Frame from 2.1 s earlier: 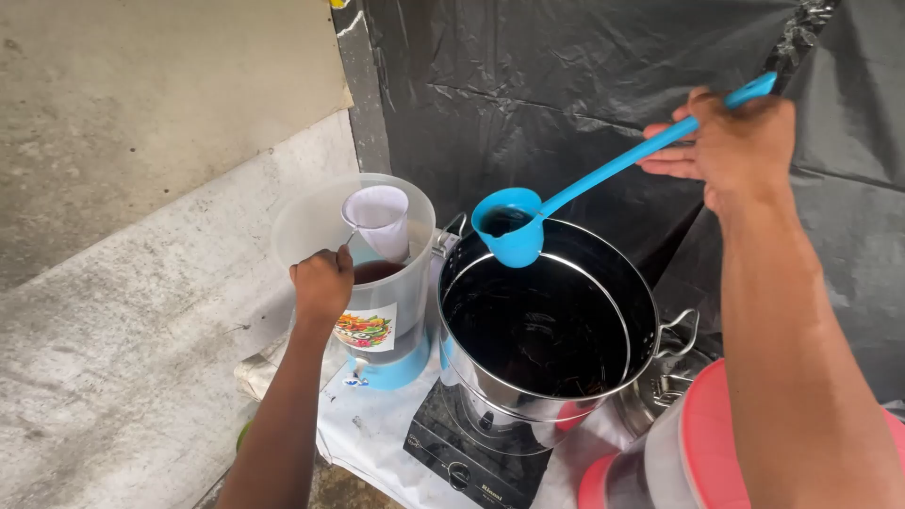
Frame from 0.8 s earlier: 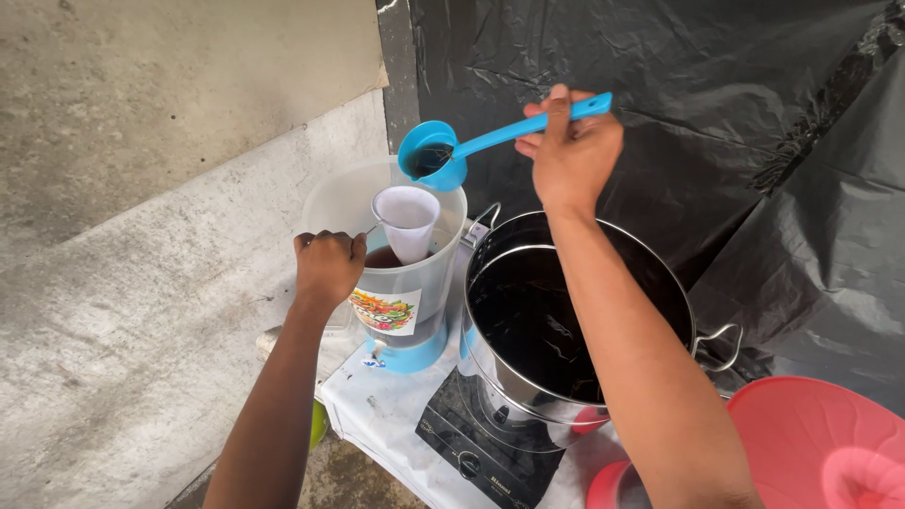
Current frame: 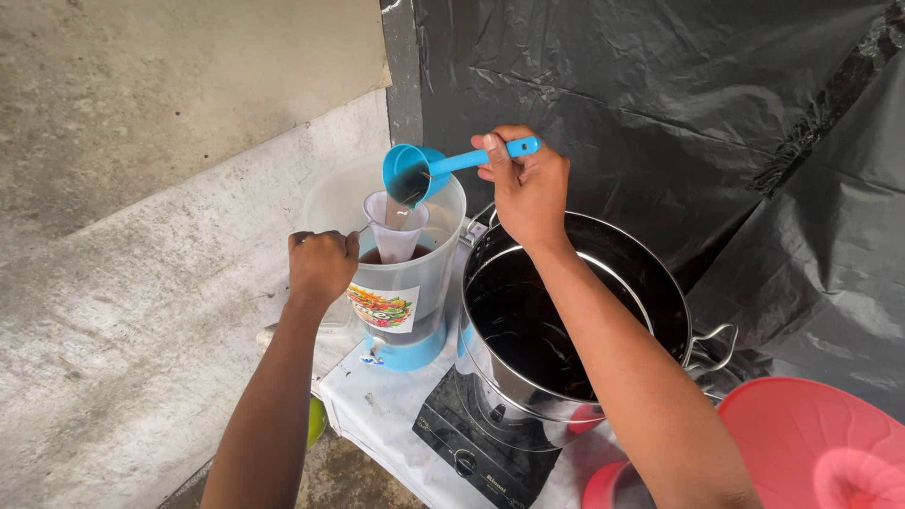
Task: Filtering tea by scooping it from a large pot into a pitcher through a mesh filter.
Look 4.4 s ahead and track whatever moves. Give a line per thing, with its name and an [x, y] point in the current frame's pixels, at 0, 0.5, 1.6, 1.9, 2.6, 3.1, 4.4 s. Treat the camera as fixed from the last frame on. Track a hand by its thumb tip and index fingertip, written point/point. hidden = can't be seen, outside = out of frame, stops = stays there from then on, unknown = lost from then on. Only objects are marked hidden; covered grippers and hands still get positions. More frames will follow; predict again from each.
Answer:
blue plastic ladle: [436, 168] [433, 173] [424, 163] [443, 133] [442, 126] [430, 120] [423, 148]
white mesh filter with wire handle: [396, 228] [397, 227] [390, 212] [385, 199] [372, 183] [371, 178] [373, 189]
left hand: [353, 237]/[343, 259] [354, 234]/[345, 256] [351, 231]/[344, 251] [345, 226]/[340, 247] [328, 215]/[328, 241] [326, 208]/[327, 237] [336, 222]/[332, 242]
right hand: [489, 133]/[482, 142] [472, 151]/[467, 157] [446, 196]/[441, 196] [493, 159]/[485, 150] [546, 129]/[535, 117] [555, 125]/[539, 114] [494, 178]/[483, 172]

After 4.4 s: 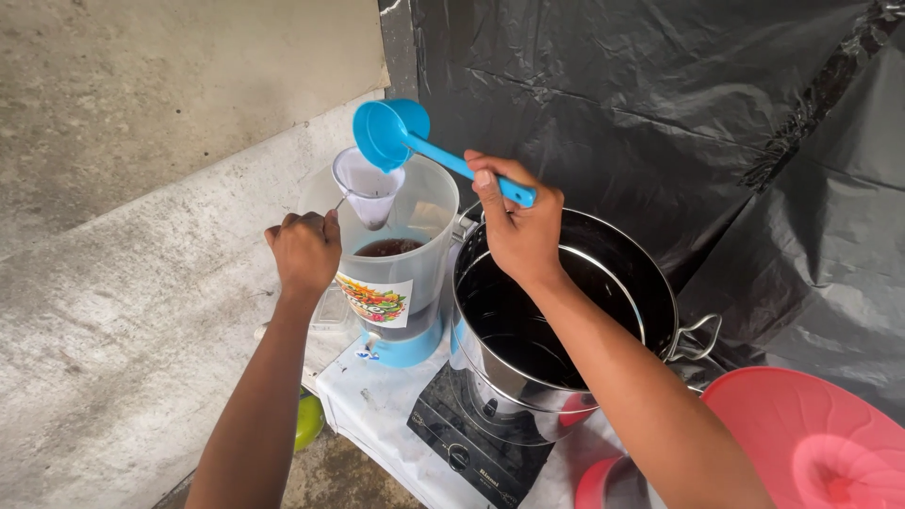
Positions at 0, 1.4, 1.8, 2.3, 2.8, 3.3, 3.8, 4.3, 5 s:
blue plastic ladle: [410, 140] [429, 157] [434, 165] [419, 180] [416, 193] [413, 198] [412, 197] [415, 197] [423, 203]
white mesh filter with wire handle: [368, 185] [362, 196] [345, 195] [339, 183] [348, 182] [343, 183] stops
left hand: [331, 217]/[328, 237] [323, 228]/[323, 252] [310, 230]/[313, 255] [299, 220]/[305, 249] [311, 219]/[312, 249] [305, 222]/[308, 252] stops
right hand: [480, 169]/[470, 164] [512, 163]/[491, 156] [508, 147]/[489, 149] [463, 165]/[446, 167] [440, 182]/[429, 190] [435, 186]/[426, 196] [436, 185]/[429, 196] [443, 188]/[432, 192] [449, 192]/[439, 195]

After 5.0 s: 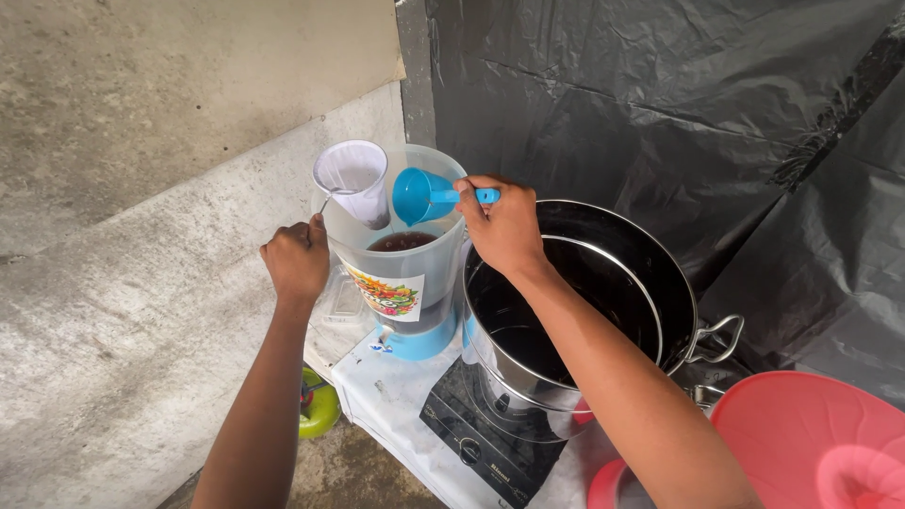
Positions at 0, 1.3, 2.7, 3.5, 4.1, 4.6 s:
blue plastic ladle: [434, 197] [427, 204] [418, 234] [423, 233] [425, 223] [427, 207]
white mesh filter with wire handle: [353, 180] [349, 173] [344, 163] [353, 169] [354, 165] [366, 163]
left hand: [315, 219]/[320, 251] [311, 214]/[316, 243] [306, 205]/[312, 238] [315, 207]/[320, 239] [310, 200]/[318, 234] [329, 200]/[330, 227]
right hand: [460, 186]/[450, 188] [456, 191]/[449, 195] [439, 213]/[446, 215] [441, 202]/[456, 213] [438, 200]/[452, 204] [440, 196]/[454, 197]

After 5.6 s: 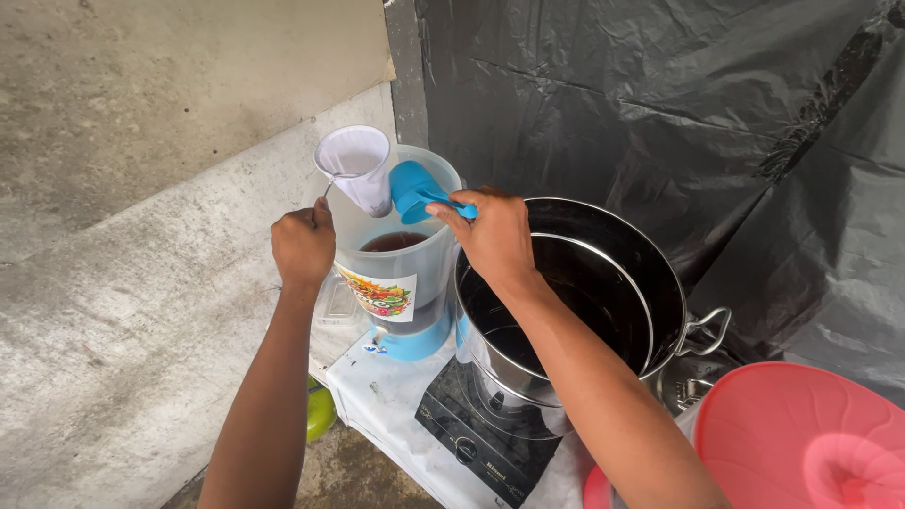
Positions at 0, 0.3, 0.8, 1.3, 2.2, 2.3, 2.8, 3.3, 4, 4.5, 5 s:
blue plastic ladle: [421, 195] [414, 199] [412, 216] [416, 204] [412, 214] [415, 214] [410, 216] [400, 202] [359, 156] [361, 160] [275, 231]
white mesh filter with wire handle: [353, 164] [347, 165] [350, 170] [348, 173] [351, 176] [352, 178] [358, 178] [360, 166] [328, 113] [267, 67] [190, 150]
left hand: [313, 206]/[326, 234] [312, 207]/[323, 238] [314, 210]/[325, 241] [315, 213]/[323, 240] [318, 218]/[325, 244] [320, 219]/[326, 245] [320, 217]/[330, 248] [318, 205]/[325, 237] [281, 169]/[284, 218] [212, 139]/[207, 201] [133, 231]/[152, 284]
right hand: [431, 205]/[449, 200] [421, 213]/[436, 207] [428, 221]/[432, 216] [430, 222]/[431, 217] [417, 223]/[432, 219] [417, 222]/[431, 218] [417, 215]/[432, 223] [437, 219]/[431, 230] [423, 268]/[417, 258] [444, 310]/[449, 300] [382, 353]/[382, 343]

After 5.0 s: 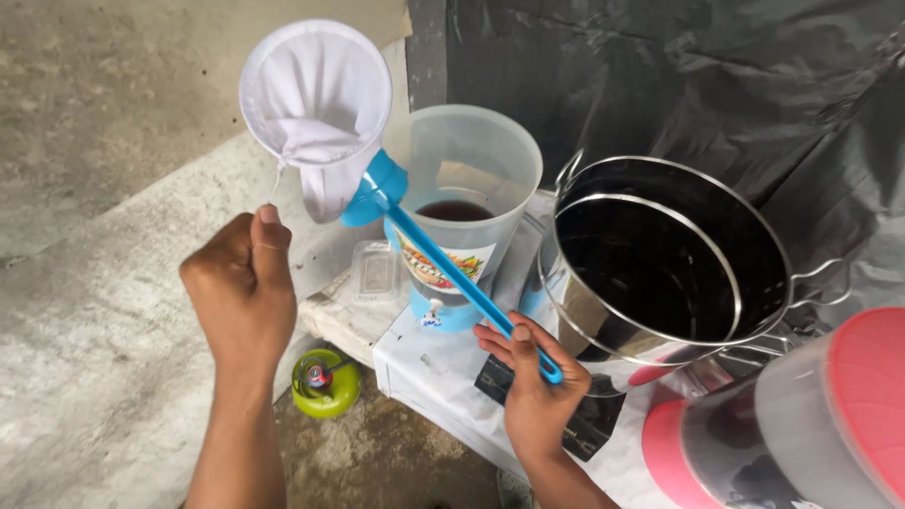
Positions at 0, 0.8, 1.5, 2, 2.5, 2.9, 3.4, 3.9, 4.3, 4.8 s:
blue plastic ladle: [385, 204] [352, 258] [378, 228] [378, 249] [393, 258] [387, 259] [362, 265] [375, 276] stops
white mesh filter with wire handle: [317, 113] [322, 199] [338, 217] [344, 243] [344, 238] [335, 213] [341, 200] [335, 202] [335, 209] [344, 224]
left hand: [265, 211]/[279, 270] [290, 267]/[304, 317] [320, 259]/[329, 290] [335, 277]/[342, 306] [324, 277]/[332, 307] [304, 247]/[300, 282] [306, 231]/[305, 265] [307, 236]/[289, 270] [308, 241]/[287, 276] [305, 246]/[293, 284]
right hand: [520, 327]/[508, 317] [424, 323]/[421, 313] [377, 306]/[388, 300] [382, 333]/[385, 330] [384, 353]/[391, 345] [378, 358]/[384, 345] [371, 352]/[378, 331] [377, 365]/[387, 343] stops

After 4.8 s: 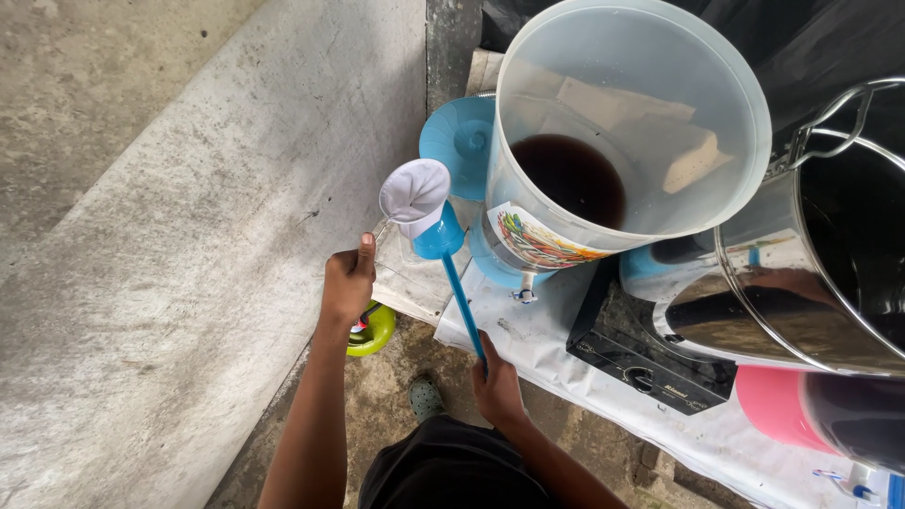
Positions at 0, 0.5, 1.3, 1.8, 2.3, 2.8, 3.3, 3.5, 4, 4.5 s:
blue plastic ladle: [443, 246] [437, 249] [455, 235] [454, 240] [457, 227] [444, 236] [440, 227] [438, 210] stops
white mesh filter with wire handle: [414, 197] [408, 199] [415, 201] [407, 209] [406, 214] [410, 205] [405, 219] stops
left hand: [369, 236]/[365, 287] [374, 250]/[379, 261] [397, 250]/[415, 267] [401, 252]/[410, 274] [406, 253]/[414, 272] [410, 255]/[414, 272] [405, 255]/[410, 272] [402, 255]/[407, 272] [405, 246]/[414, 265] [403, 254]/[408, 273]
right hand: [477, 359]/[474, 328] [475, 359]/[475, 331] [489, 355]/[491, 324] [483, 367]/[493, 327] [503, 372]/[499, 319] [512, 375]/[500, 320] [505, 340]/[491, 292] [516, 339]/[500, 289] [505, 325]/[489, 287] [509, 335]/[493, 289]

